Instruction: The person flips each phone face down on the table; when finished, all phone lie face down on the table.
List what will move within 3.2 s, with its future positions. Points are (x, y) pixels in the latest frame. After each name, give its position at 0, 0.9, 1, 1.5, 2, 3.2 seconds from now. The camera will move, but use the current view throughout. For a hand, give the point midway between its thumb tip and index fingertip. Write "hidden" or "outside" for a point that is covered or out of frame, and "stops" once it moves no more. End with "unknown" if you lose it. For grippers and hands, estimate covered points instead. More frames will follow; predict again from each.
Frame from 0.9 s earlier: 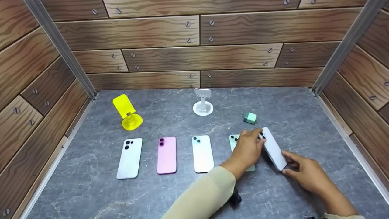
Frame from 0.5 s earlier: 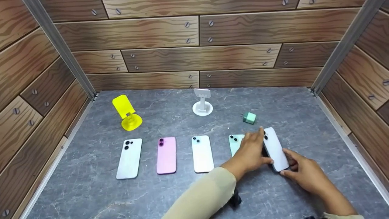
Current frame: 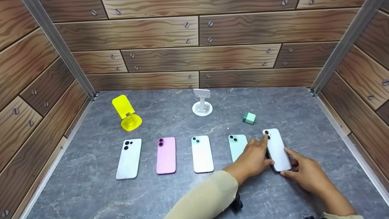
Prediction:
left hand: (273, 149) (277, 158) (277, 158) (277, 159) stops

